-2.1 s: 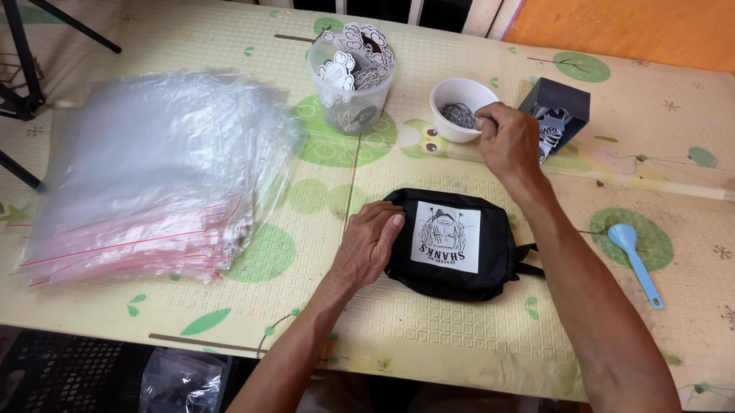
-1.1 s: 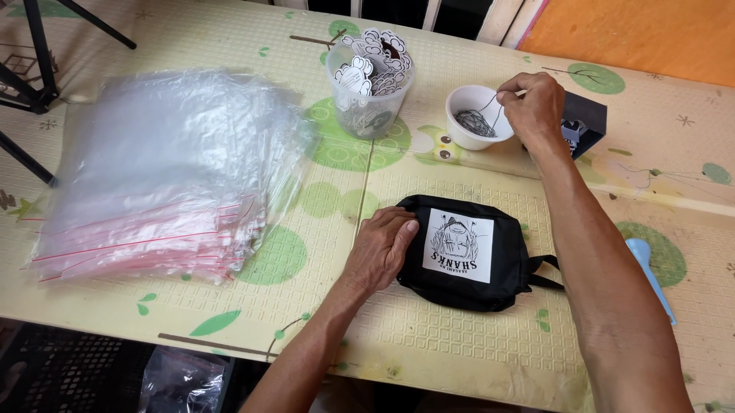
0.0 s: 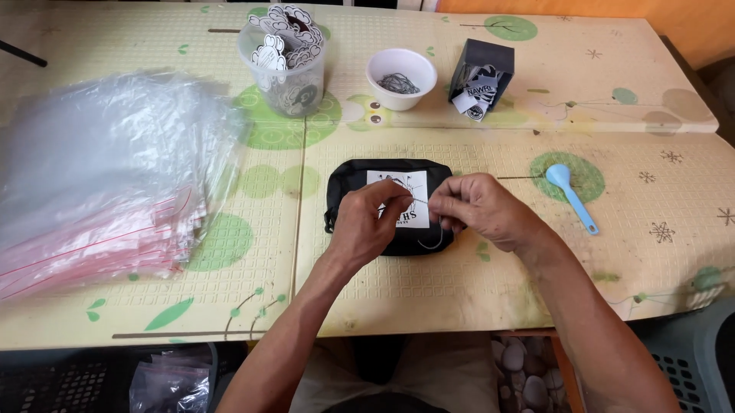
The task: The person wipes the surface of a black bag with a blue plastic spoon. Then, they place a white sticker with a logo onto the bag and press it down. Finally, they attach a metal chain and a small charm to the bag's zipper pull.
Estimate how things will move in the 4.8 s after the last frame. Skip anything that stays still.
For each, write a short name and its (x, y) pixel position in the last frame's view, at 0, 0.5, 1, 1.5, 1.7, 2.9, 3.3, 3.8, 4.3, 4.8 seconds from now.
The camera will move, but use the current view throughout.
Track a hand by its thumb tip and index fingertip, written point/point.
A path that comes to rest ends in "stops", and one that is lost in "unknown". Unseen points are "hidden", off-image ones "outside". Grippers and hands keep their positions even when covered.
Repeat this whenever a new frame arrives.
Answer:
metal ball chain: (427, 209) (446, 216) (451, 237) (458, 282) (447, 298) (486, 247) (454, 239) (449, 238) (439, 242) (439, 244)
left hand: (409, 195)/(412, 196) (444, 228)/(444, 227) (451, 238)/(448, 239) (454, 258)/(450, 235) (433, 277)/(434, 251) (431, 248)/(435, 237) (443, 246)/(444, 240) (436, 241)/(432, 225) (430, 235)/(425, 224) (431, 240)/(432, 225)
right hand: (426, 200)/(430, 210) (452, 201)/(453, 208) (457, 203)/(457, 208) (448, 253)/(464, 250) (432, 276)/(447, 275) (476, 237)/(474, 241) (456, 234)/(457, 241) (456, 235)/(457, 242) (445, 243)/(448, 248) (445, 243)/(448, 249)

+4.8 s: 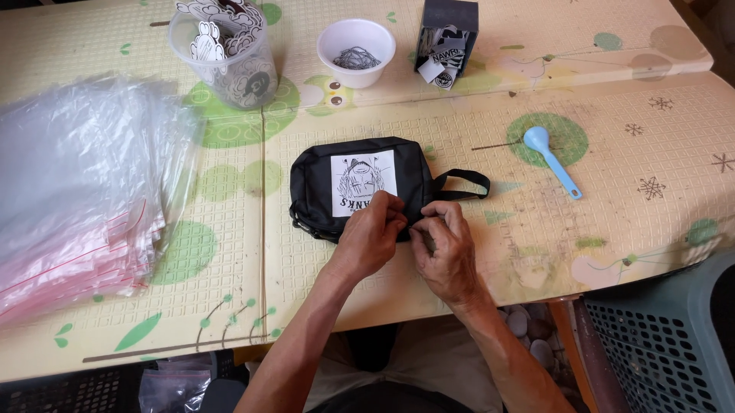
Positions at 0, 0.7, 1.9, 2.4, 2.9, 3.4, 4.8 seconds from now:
metal ball chain: (409, 228) (406, 231) (398, 221) (405, 229) (402, 217) (402, 208) (412, 217)
left hand: (401, 225)/(400, 209) (399, 227)/(403, 212) (387, 215)/(385, 204) (393, 220)/(387, 203) (390, 211)/(400, 204) (393, 204)/(395, 195) (234, 46)/(186, 32)
right hand: (415, 227)/(417, 233) (412, 226)/(415, 233) (406, 222)/(402, 225) (398, 226)/(399, 218) (399, 217)/(397, 219) (400, 212)/(398, 215) (397, 214)/(398, 222)

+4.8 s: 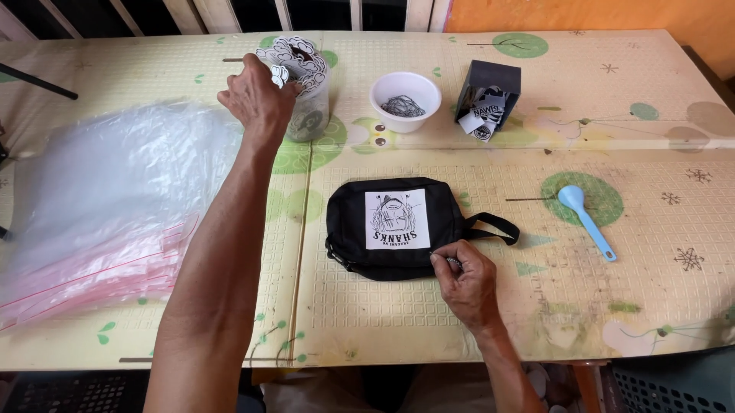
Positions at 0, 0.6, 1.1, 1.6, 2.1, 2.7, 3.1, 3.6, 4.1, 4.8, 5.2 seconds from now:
skull-and-crossbones charm tag: (277, 76) (273, 70) (266, 45) (394, 217) (404, 223) (404, 227) (424, 242) (444, 248) (448, 249) (437, 262) (438, 266)
left hand: (301, 88)/(264, 74) (256, 85)/(255, 67) (241, 54)/(230, 54) (379, 231)/(371, 196) (377, 245)/(395, 223) (408, 226)/(393, 231) (416, 248)/(420, 241) (424, 255)/(439, 250) (428, 258)/(443, 255) (446, 271)/(448, 251) (433, 248)/(435, 220)
right hand: (435, 256)/(435, 263) (436, 255)/(436, 262) (437, 257)/(438, 265) (436, 257)/(435, 260) (435, 255)/(434, 258) (438, 255)/(437, 257) (440, 253)/(439, 255) (445, 251)/(443, 252) stops

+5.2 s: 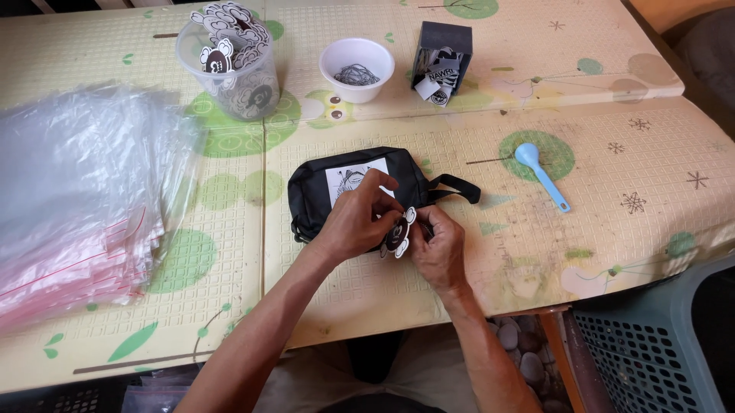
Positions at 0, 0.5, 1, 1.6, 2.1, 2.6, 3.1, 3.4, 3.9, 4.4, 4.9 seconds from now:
metal ball chain: (418, 223) (420, 220) (412, 218) (409, 219) (408, 219) (405, 220) (405, 220) (405, 221) (413, 240) (418, 239) (419, 237)
skull-and-crossbones charm tag: (400, 233) (403, 229) (398, 238) (395, 242) (395, 247) (390, 237) (387, 222) (386, 222) (392, 216) stops
left hand: (395, 216)/(394, 188) (398, 214)/(400, 196) (394, 219)/(399, 212) (393, 216)/(391, 221) (395, 219)/(393, 216) (400, 263)/(385, 221) (374, 232)/(394, 224) (400, 239)/(400, 220) (401, 230)/(406, 219) (401, 222)/(404, 218) (399, 217)/(401, 215)
right hand: (411, 216)/(407, 219) (412, 218)/(409, 217) (427, 211)/(405, 220) (398, 217)/(397, 216) (400, 223)/(400, 223) (404, 221)/(400, 221) (406, 219)/(401, 221) (407, 219)/(403, 224) (409, 217)/(404, 222) (411, 217)/(408, 220) (431, 231)/(423, 223)

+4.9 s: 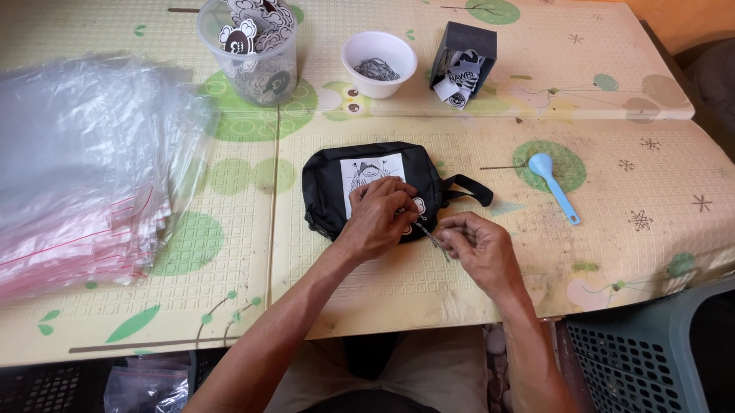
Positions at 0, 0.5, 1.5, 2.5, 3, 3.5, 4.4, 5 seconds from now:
metal ball chain: (433, 239) (426, 228) (422, 223) (417, 221) (417, 220) (416, 221) (429, 231) (430, 224)
skull-and-crossbones charm tag: (409, 215) (409, 215) (409, 214) (408, 215) (408, 216) (407, 217) (412, 217) (421, 231)
right hand: (446, 233)/(438, 224) (440, 233)/(434, 236) (425, 224)/(428, 227) (421, 221)/(425, 223) (418, 221)/(422, 221) (417, 221)/(422, 221) (446, 240)/(444, 242) (431, 215)/(424, 208)

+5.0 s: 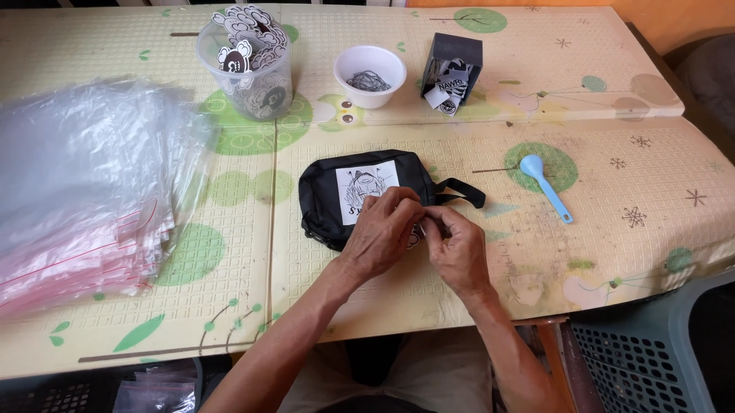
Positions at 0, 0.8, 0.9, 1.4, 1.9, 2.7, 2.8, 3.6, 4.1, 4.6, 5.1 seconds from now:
metal ball chain: (421, 227) (424, 210) (423, 214) (417, 223) (419, 227) (419, 254) (419, 254) (417, 255) (414, 251) (415, 256) (412, 223)
skull-and-crossbones charm tag: (412, 234) (409, 230) (408, 231) (403, 219) (403, 219) (401, 222) stops
left hand: (417, 216)/(420, 216) (429, 253)/(420, 213) (419, 242)/(417, 215) (411, 228)/(415, 223) (410, 228)/(412, 224) stops
right hand: (422, 218)/(415, 212) (429, 211)/(422, 211) (428, 211)/(422, 211) (426, 215)/(421, 217) (432, 228)/(437, 213) (430, 237)/(440, 224) (421, 232)/(435, 219) (417, 236)/(408, 236) (419, 234)/(416, 237) (415, 242)/(412, 251) (416, 226)/(410, 228)

